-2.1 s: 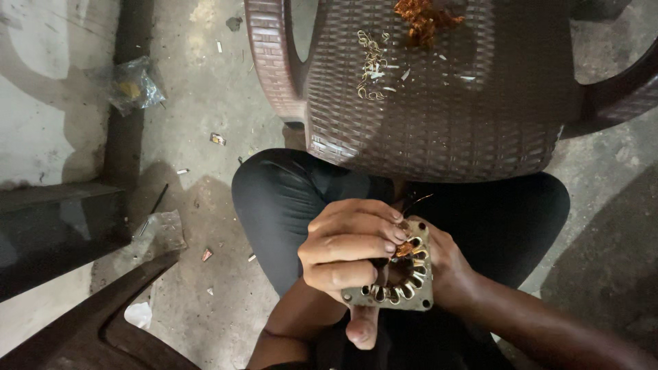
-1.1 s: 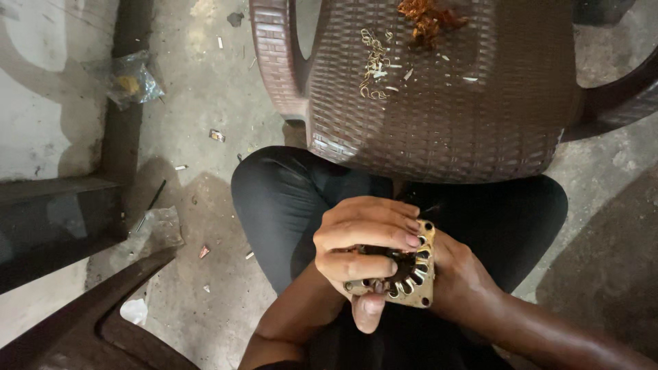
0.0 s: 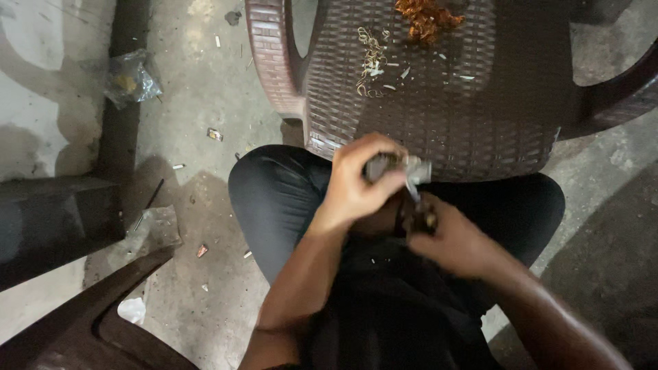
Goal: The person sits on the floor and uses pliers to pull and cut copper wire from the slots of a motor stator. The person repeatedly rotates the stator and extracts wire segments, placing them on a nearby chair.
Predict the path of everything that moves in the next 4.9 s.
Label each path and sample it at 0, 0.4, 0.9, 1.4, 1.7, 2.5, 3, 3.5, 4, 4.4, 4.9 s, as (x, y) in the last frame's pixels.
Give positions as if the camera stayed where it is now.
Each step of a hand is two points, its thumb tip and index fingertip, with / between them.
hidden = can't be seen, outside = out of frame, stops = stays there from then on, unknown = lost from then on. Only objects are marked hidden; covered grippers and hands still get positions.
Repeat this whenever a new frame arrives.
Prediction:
square metal motor stator with copper windings: (399, 169) (403, 140) (411, 116) (408, 119) (405, 119) (401, 125) (404, 126) (404, 127) (402, 126) (404, 128) (406, 121)
needle-nose pliers with black and yellow handles: (417, 209) (421, 184) (430, 150) (423, 154) (420, 156) (421, 161) (423, 163) (423, 164) (425, 165) (427, 166) (433, 160)
left hand: (408, 172)/(401, 150) (415, 112)/(401, 120) (421, 86)/(399, 92) (418, 87)/(402, 97) (401, 92)/(407, 91) (395, 97)/(401, 102) (398, 96)/(405, 102) (398, 97)/(407, 105) (395, 95)/(407, 104) (396, 97)/(409, 105) (400, 85)/(406, 83)
right hand: (413, 243)/(411, 214) (429, 200)/(414, 180) (432, 180)/(454, 145) (435, 163)/(446, 158) (427, 174)/(444, 159) (419, 180)/(438, 155) (418, 184)/(438, 159) (417, 182)/(435, 160) (418, 182)/(435, 159) (420, 185)/(437, 157) (428, 179)/(447, 153)

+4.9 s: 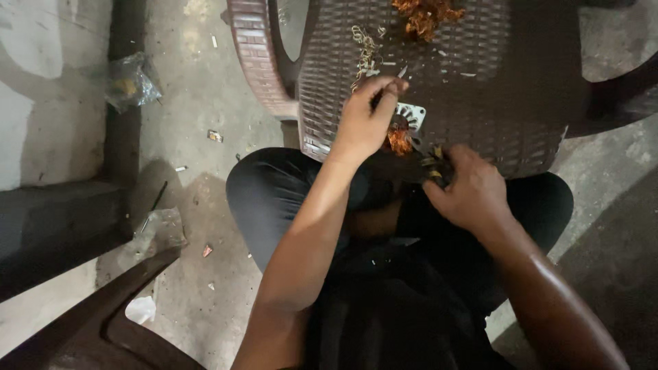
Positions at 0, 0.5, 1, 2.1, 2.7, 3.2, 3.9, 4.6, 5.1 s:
square metal motor stator with copper windings: (402, 123) (409, 113) (410, 115) (406, 115) (408, 118) (400, 150) (437, 255) (437, 243) (430, 217)
needle-nose pliers with black and yellow handles: (433, 162) (440, 141) (438, 147) (433, 152) (435, 160) (435, 186) (468, 202) (515, 234) (508, 219)
left hand: (394, 86)/(402, 83) (402, 77)/(416, 97) (399, 66)/(411, 94) (391, 66)/(409, 93) (397, 75)/(402, 85) (395, 144)/(380, 136) (447, 320)/(439, 308) (439, 270)/(440, 295) (448, 278)/(396, 167)
right hand: (428, 183)/(447, 155) (437, 162)/(454, 142) (432, 166)/(448, 139) (422, 169)/(446, 153) (422, 174)/(449, 152) (416, 204)/(438, 179) (437, 215)/(457, 190) (478, 253)/(463, 215) (465, 236)/(450, 209)

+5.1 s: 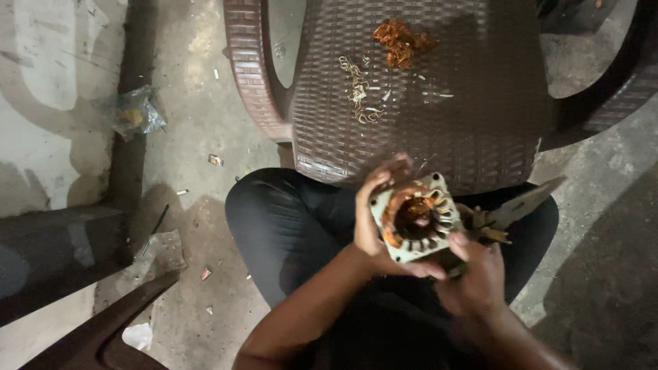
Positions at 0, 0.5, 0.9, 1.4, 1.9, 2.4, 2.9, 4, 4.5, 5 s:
square metal motor stator with copper windings: (415, 218) (371, 195) (369, 210) (379, 222) (390, 236) (387, 237) (372, 223) (376, 227) (379, 231) (385, 210)
needle-nose pliers with black and yellow handles: (491, 222) (440, 237) (449, 270) (456, 286) (450, 285) (419, 287) (418, 263) (429, 262) (420, 279) (432, 285)
left hand: (436, 275)/(383, 172) (343, 200)/(358, 140) (343, 223)/(378, 167) (374, 251)/(404, 185) (399, 268)/(419, 206) (376, 270)/(407, 211) (338, 250)/(367, 189) (342, 261)/(383, 198) (357, 265)/(382, 206) (354, 207)/(377, 166)
right hand: (453, 239)/(439, 216) (428, 280)/(411, 230) (468, 310)/(437, 269) (484, 320)/(476, 287) (467, 300)/(448, 291) (416, 314)/(404, 310) (409, 283)/(413, 272) (420, 283)/(445, 263) (417, 303)/(418, 306) (439, 310)/(424, 283)

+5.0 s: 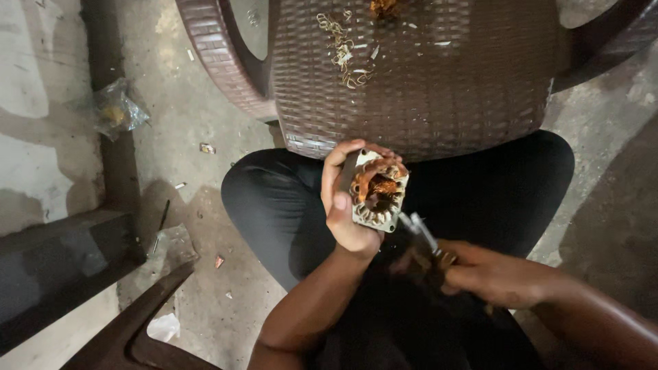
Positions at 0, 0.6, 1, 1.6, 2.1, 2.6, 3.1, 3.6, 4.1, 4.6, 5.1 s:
square metal motor stator with copper windings: (375, 191) (384, 199) (407, 210) (422, 217) (418, 205) (415, 203) (417, 207) (412, 209) (418, 212) (423, 211) (418, 203)
left hand: (339, 195)/(361, 143) (378, 245)/(352, 153) (427, 268)/(352, 185) (445, 274)/(375, 192) (443, 263)/(374, 181) (442, 260)/(367, 183) (447, 261)/(372, 189) (444, 264)/(368, 198) (453, 267)/(379, 206) (452, 265)/(381, 196) (443, 260)/(377, 184)
right hand: (446, 281)/(427, 253) (425, 263)/(417, 232) (419, 266)/(411, 260) (427, 257)/(421, 238) (430, 245)/(425, 227) (428, 231)/(426, 206) (414, 238)/(420, 195) (424, 225)/(434, 201) (416, 237)/(429, 194) (414, 237)/(422, 194) (423, 244)/(415, 223)

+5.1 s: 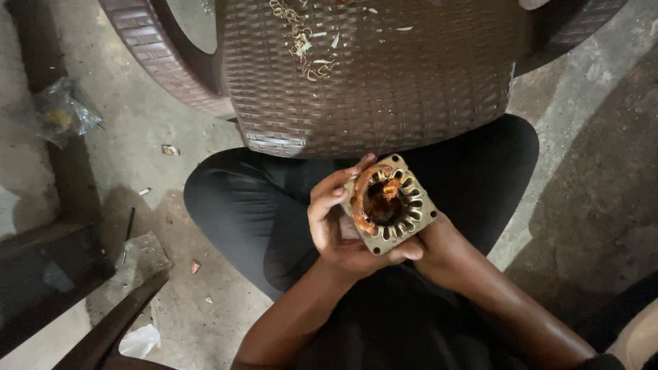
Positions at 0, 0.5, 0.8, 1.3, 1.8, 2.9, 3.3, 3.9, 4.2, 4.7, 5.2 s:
square metal motor stator with copper windings: (387, 205) (386, 200) (387, 199) (363, 219) (355, 224) (342, 220) (342, 219) (351, 218) (354, 200) (340, 199) (332, 219)
left hand: (416, 262)/(342, 189) (420, 253)/(345, 180) (416, 250)/(344, 161) (397, 295)/(326, 166) (387, 256)/(342, 161) (369, 254)/(359, 179) (372, 251)/(367, 184) (383, 248)/(353, 182) (393, 227)/(352, 163) (386, 224)/(320, 163) (387, 265)/(307, 184)
right hand: (397, 241)/(388, 219) (398, 237)/(382, 224) (396, 231)/(383, 220) (362, 233)/(363, 208) (381, 191)/(364, 187) (387, 215)/(387, 187) (390, 220)/(399, 194) (376, 240)/(372, 228) (378, 232)/(375, 223) (385, 232)/(365, 194) (390, 240)/(376, 217)

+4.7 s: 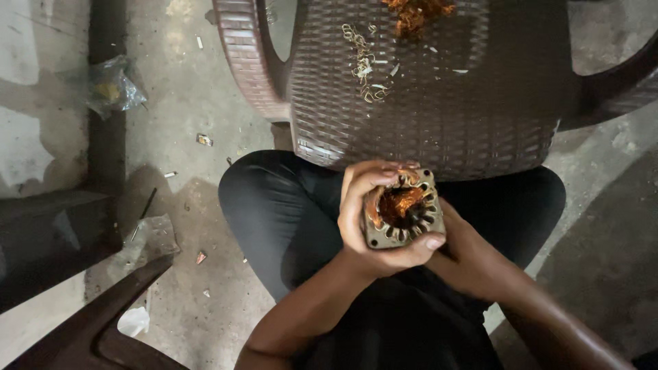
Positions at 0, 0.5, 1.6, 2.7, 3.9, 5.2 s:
square metal motor stator with copper windings: (403, 209) (396, 225) (394, 223) (398, 217) (388, 246) (378, 225)
left hand: (442, 240)/(392, 173) (440, 276)/(382, 188) (435, 267)/(375, 183) (437, 251)/(381, 174) (406, 277)/(411, 214) (407, 262)/(362, 194)
right hand: (419, 251)/(407, 211) (421, 260)/(410, 236) (407, 254)/(401, 241) (419, 254)/(407, 227) (409, 250)/(408, 232) (394, 241)/(383, 224)

